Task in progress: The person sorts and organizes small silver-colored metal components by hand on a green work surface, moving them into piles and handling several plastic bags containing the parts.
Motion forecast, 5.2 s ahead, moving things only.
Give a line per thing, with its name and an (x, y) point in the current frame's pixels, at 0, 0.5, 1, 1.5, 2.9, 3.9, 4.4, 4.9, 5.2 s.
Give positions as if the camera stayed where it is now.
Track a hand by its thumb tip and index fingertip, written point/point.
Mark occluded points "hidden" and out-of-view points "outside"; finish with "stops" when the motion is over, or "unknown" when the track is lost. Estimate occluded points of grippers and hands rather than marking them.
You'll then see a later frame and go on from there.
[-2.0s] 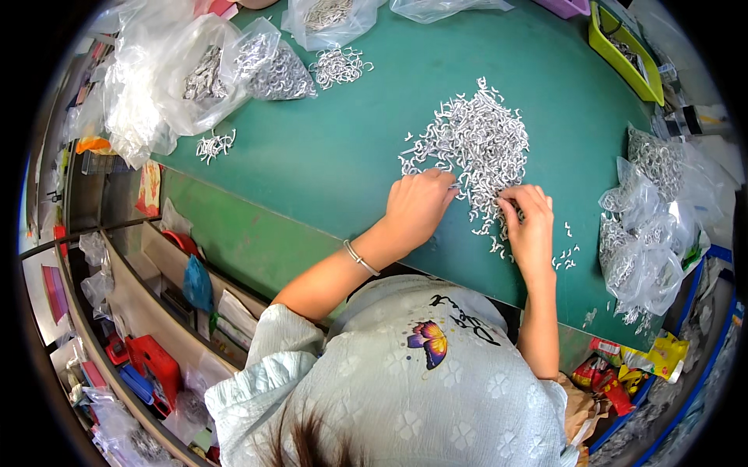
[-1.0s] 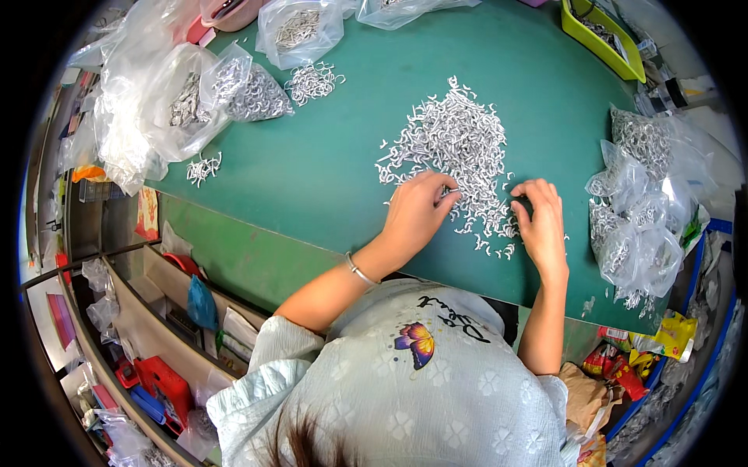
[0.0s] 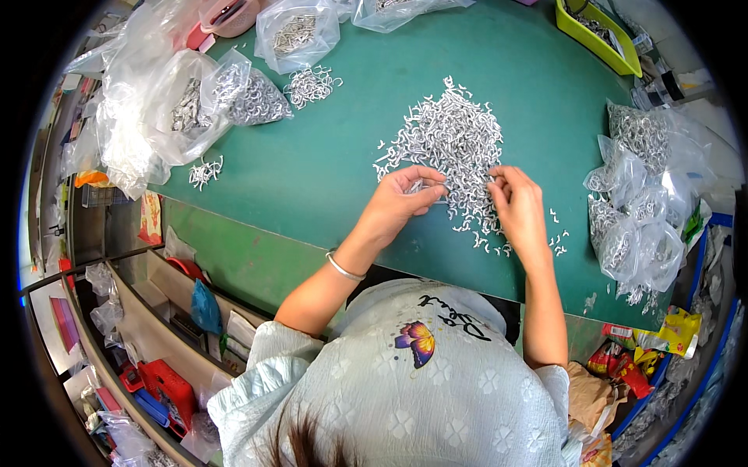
bunch of straight silver metal pins: (416, 187) (431, 223) hidden hidden (449, 245) (437, 260) (444, 263) (451, 266) (441, 248)
left hand: (439, 186)/(443, 181) (444, 192)/(460, 199) (454, 205)/(466, 213) (461, 170)/(458, 169) (460, 216)/(476, 217) (448, 237)/(466, 244) (445, 210)/(461, 227) (465, 235)/(485, 249) (440, 209)/(478, 223)
right hand: (492, 185)/(494, 176) (492, 188)/(501, 189) (487, 187)/(495, 184) (498, 187)/(502, 186) (473, 196)/(476, 190) (481, 217)/(479, 206) (512, 200)/(511, 189) (485, 207)/(488, 199) (493, 210)/(498, 205)

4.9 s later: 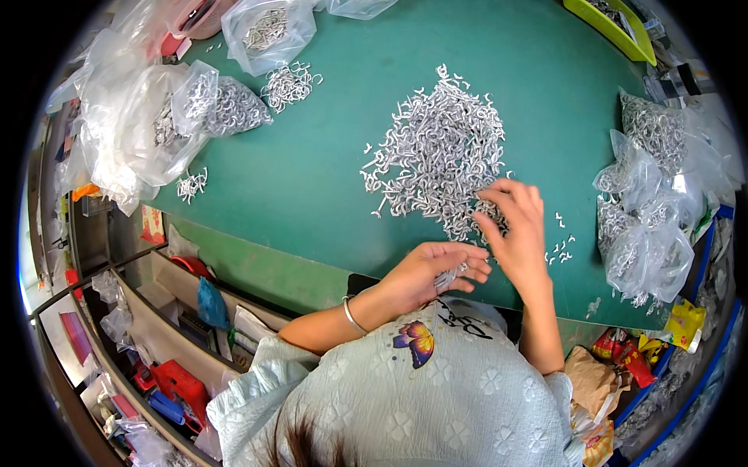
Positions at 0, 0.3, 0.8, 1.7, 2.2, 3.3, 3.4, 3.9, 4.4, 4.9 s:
bunch of straight silver metal pins: (448, 277) (436, 259) (439, 260) hidden hidden (409, 236) (412, 241) (431, 268) hidden hidden
left hand: (463, 245)/(484, 256) (435, 218)/(477, 230) (435, 221)/(470, 229) (437, 234)/(457, 241) (432, 210)/(434, 198) (423, 207)/(436, 210) (428, 211)/(443, 215) (452, 240)/(470, 250) (459, 228)/(463, 223) (464, 208)/(467, 201)
right hand: (484, 212)/(487, 204) (494, 216)/(499, 210) (463, 248)/(456, 237) (481, 164)/(476, 135) (482, 206)/(483, 189) (496, 193)/(492, 194) (496, 198)/(491, 198) (507, 214)/(511, 204) (507, 216)/(511, 210) (489, 212)/(492, 197)

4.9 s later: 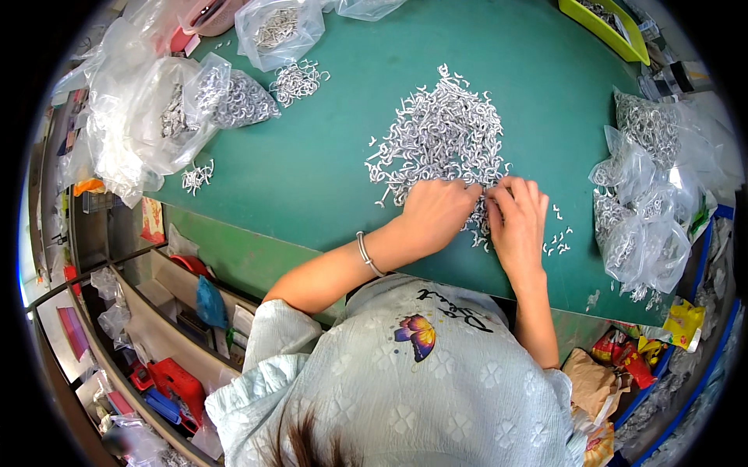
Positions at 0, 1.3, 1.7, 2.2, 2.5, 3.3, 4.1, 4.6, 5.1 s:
left hand: (464, 201)/(467, 194) (462, 200)/(478, 208) (440, 207)/(458, 212) (445, 216)/(461, 211) (438, 215)/(458, 218) (453, 212)/(471, 214) (456, 220)/(473, 222) stops
right hand: (488, 204)/(491, 189) (493, 209)/(494, 198) (522, 95)/(517, 87) (467, 141)/(468, 108) (460, 215)/(447, 179) (497, 133)/(507, 129) (481, 149)/(491, 146) (486, 146)/(498, 147) (514, 150)/(507, 151)

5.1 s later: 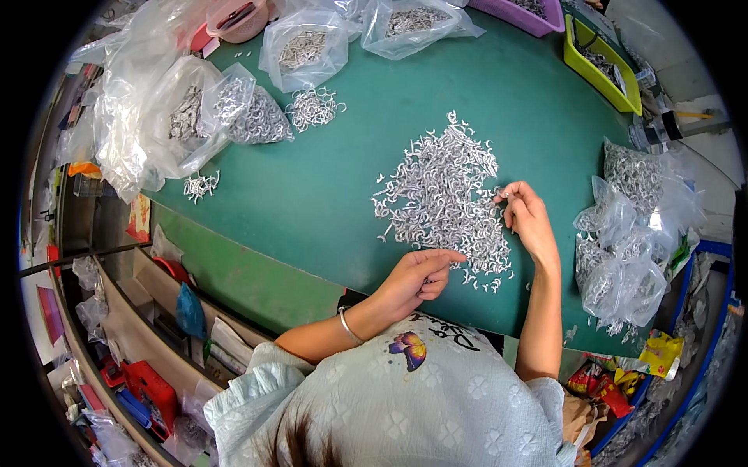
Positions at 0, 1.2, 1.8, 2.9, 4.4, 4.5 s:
left hand: (447, 260)/(463, 261) (439, 257)/(455, 257) (443, 257)/(459, 259) (428, 245)/(449, 246) (416, 244)/(432, 233) (415, 241)/(431, 233)
right hand: (507, 196)/(501, 197) (500, 188)/(498, 191) (478, 185)/(492, 192) (449, 215)/(455, 210) (503, 203)/(476, 189) (506, 210)/(483, 202)

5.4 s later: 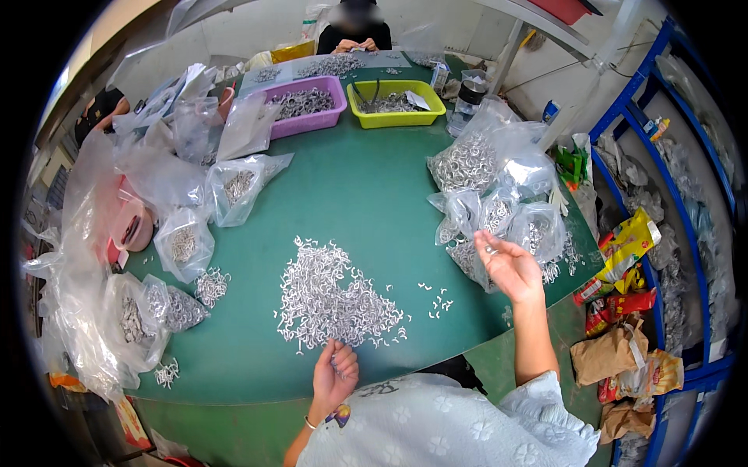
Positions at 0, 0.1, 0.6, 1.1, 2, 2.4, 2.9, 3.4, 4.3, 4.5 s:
bunch of straight silver metal pins: (338, 368) hidden hidden hidden hidden (286, 354) hidden hidden hidden hidden
small handful of silver metal pieces: (490, 249) (495, 233) (502, 216) (561, 239) hidden hidden hidden hidden hidden hidden
left hand: (328, 339)/(333, 348) (328, 339)/(333, 349) (328, 339)/(332, 348) (336, 339)/(339, 348) (326, 341)/(339, 351) (268, 340)/(276, 328) (180, 254)/(185, 248) (327, 332)/(328, 306) (361, 396)/(369, 381) outside
right hand: (503, 238)/(489, 227) (506, 223)/(492, 212) (513, 203)/(500, 194) (571, 228)/(560, 217) (373, 343)/(363, 327) (377, 332)/(369, 328) (391, 325)/(382, 321) (355, 342)/(338, 318) (377, 304)/(374, 299) (382, 308)/(378, 298)

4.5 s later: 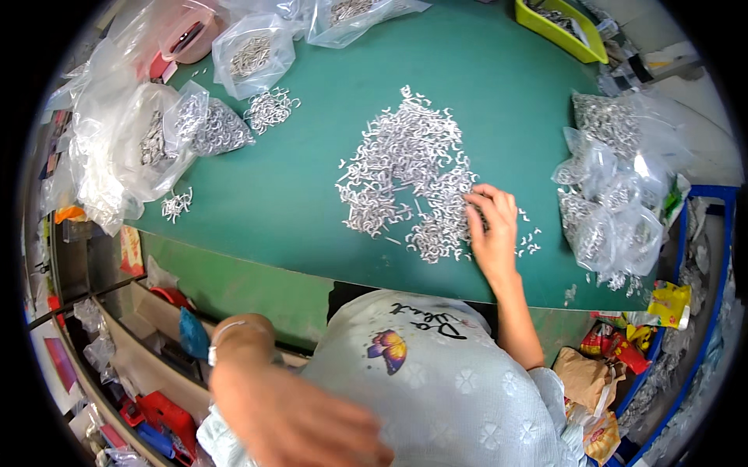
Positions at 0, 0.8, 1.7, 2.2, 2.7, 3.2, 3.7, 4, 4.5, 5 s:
large pile of curved silver metal pieces: (410, 173) (410, 173) (410, 173) (410, 173) (410, 173) (410, 173) (415, 183) (417, 185) stops
left hand: outside (396, 306)/(408, 276) (387, 209)/(386, 202) (393, 223)/(396, 209) (362, 69)/(362, 61) (417, 195)/(441, 201) (394, 143)/(404, 131) (405, 160)/(417, 142) (383, 202)/(400, 182) (383, 176)/(384, 168)
right hand: (468, 211)/(469, 197) (468, 214)/(467, 200) (491, 200)/(483, 192) (436, 213)/(433, 206) (444, 224)/(438, 216) (444, 227)/(432, 206) (421, 191)/(416, 156) (443, 234)/(430, 215) (456, 177)/(455, 164) (455, 202)/(446, 192)

